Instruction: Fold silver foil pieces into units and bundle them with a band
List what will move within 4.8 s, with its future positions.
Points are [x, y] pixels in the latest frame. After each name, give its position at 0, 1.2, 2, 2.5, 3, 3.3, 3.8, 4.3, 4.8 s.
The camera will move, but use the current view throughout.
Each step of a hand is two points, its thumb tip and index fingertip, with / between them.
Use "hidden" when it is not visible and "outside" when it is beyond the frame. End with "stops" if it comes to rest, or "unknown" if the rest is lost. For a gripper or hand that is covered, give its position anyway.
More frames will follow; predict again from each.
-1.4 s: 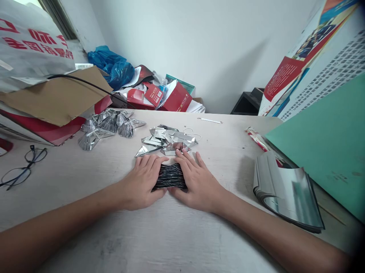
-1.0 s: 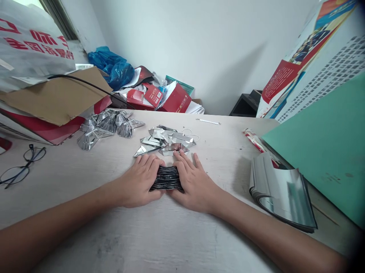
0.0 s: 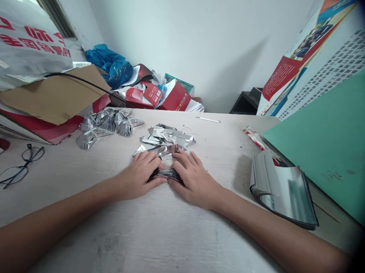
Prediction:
stack of folded silver foil units: [166, 175] [166, 178] [168, 195] [162, 178] [178, 197] [181, 200] [184, 199] [150, 148] [144, 151]
folded silver foil piece: [173, 150] [173, 150] [173, 150] [173, 150] [173, 150] [173, 150] [173, 150] [173, 150] [169, 159]
left hand: [166, 179]/[161, 172] [167, 191]/[169, 178] [180, 223]/[183, 235] [175, 184]/[179, 196] [173, 215]/[176, 213] [177, 214]/[183, 198] [177, 211]/[180, 210] [154, 162]/[150, 173] [160, 162]/[160, 160]
right hand: [170, 180]/[172, 172] [170, 179]/[174, 183] [168, 199]/[172, 197] [175, 167]/[171, 152] [170, 201]/[161, 179] [172, 188]/[175, 186] [174, 193]/[173, 190] [186, 160]/[181, 146] [180, 155]/[181, 159]

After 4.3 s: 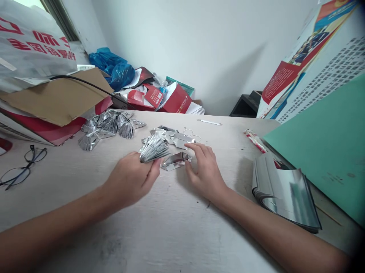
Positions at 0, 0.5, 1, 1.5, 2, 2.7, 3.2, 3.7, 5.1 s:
stack of folded silver foil units: [153, 150] [146, 153] [146, 159] [147, 159] [142, 154] [154, 172] [158, 178] [159, 182] [155, 170]
folded silver foil piece: [175, 161] [172, 161] [170, 157] [174, 154] [172, 153] [168, 178] [171, 187] [171, 183] [164, 177]
folded silver foil piece: [182, 141] [182, 141] [182, 141] [182, 141] [182, 141] [182, 141] [182, 141] [182, 141] [178, 181]
left hand: [158, 164]/[153, 175] [163, 164]/[162, 162] [162, 162]/[156, 168] [162, 159]/[164, 161] [162, 160]/[159, 161] [172, 181]/[175, 168] [176, 188]/[173, 192] [175, 185]/[171, 200] [162, 161]/[170, 167]
right hand: [188, 162]/[183, 148] [183, 157]/[183, 161] [184, 165]/[182, 161] [186, 155]/[184, 151] [183, 156]/[182, 156] [177, 166]/[173, 166] [176, 173]/[177, 172] [187, 158]/[184, 145] [182, 162]/[180, 159]

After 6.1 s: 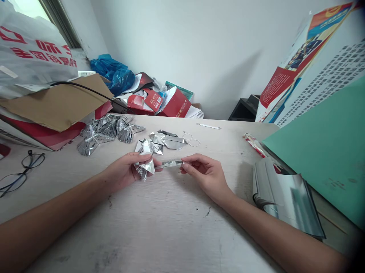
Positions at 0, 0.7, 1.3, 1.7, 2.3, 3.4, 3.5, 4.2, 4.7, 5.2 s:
stack of folded silver foil units: [145, 161] [149, 158] [151, 168] [154, 171] [156, 168] [153, 170] [152, 169] [155, 183] [159, 194] [161, 191]
folded silver foil piece: [171, 164] [167, 166] [170, 167] [171, 169] [170, 171] [173, 173] [172, 174] [177, 173] [172, 178] [171, 182]
left hand: [152, 154]/[158, 162] [152, 175]/[136, 182] [152, 184]/[137, 191] [153, 189]/[143, 194] [158, 181]/[140, 187] [163, 174]/[146, 184] [162, 173]/[146, 183] [167, 181]/[152, 192] [173, 198]/[150, 201] [170, 195]/[153, 201]
right hand: [183, 165]/[181, 162] [180, 173]/[177, 173] [181, 175]/[174, 174] [179, 178]/[173, 177] [179, 173]/[175, 175] [181, 173]/[180, 170] [181, 174]/[180, 172] [174, 177]/[170, 167] [172, 183]/[168, 166] [176, 180]/[172, 178]

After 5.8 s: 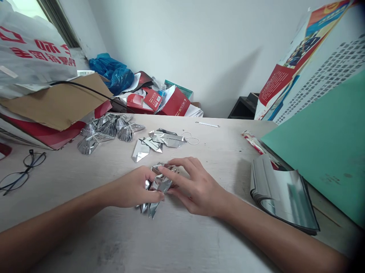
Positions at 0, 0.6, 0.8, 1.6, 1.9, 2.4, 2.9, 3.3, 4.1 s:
stack of folded silver foil units: [158, 187] [157, 186] [157, 187] [161, 190] [161, 193] [161, 192] [163, 192] [159, 188] [159, 197]
left hand: [162, 195]/[148, 195] [163, 197]/[147, 196] [163, 198]/[148, 195] [162, 209]/[149, 205] [164, 213]/[151, 210] [164, 212]/[150, 214] [167, 212]/[152, 214] [167, 203]/[143, 196] [162, 219]/[157, 223]
right hand: [171, 192]/[160, 171] [173, 187]/[161, 171] [173, 187]/[161, 172] [175, 188]/[165, 166] [170, 203]/[162, 169] [171, 197]/[162, 169] [175, 180]/[163, 170] [170, 193]/[164, 162] [173, 191]/[165, 172]

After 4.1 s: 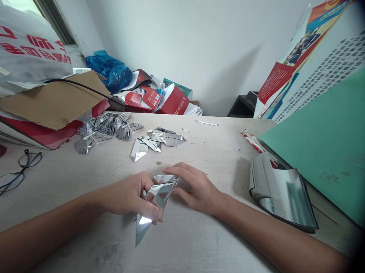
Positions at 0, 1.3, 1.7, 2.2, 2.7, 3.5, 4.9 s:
stack of folded silver foil units: [157, 197] [155, 192] [154, 190] [154, 194] [153, 191] [152, 188] [163, 221]
left hand: [160, 220]/[155, 224] [157, 209]/[158, 208] [153, 200]/[154, 202] [152, 207]/[153, 208] [150, 200]/[153, 202] [152, 193]/[153, 195] outside/[143, 262]
right hand: [171, 190]/[163, 171] [162, 196]/[159, 169] [161, 193]/[162, 174] [167, 189]/[161, 171] [169, 191]/[163, 185] [160, 215]/[159, 194] [166, 145]/[165, 131]

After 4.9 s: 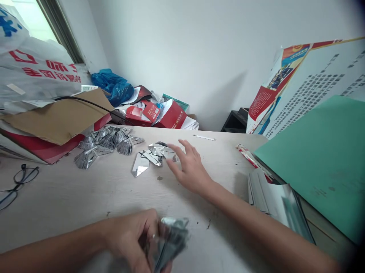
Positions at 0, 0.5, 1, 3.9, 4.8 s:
stack of folded silver foil units: [169, 243] [168, 247] [167, 250] [147, 179] [145, 186]
pile of loose folded foil pieces: [154, 156] [159, 158] [176, 172] [184, 167] [184, 167]
right hand: [168, 161]/[167, 147] [131, 164]/[139, 152] [157, 187]/[159, 164] [174, 187]/[169, 180] [177, 187]/[173, 184]

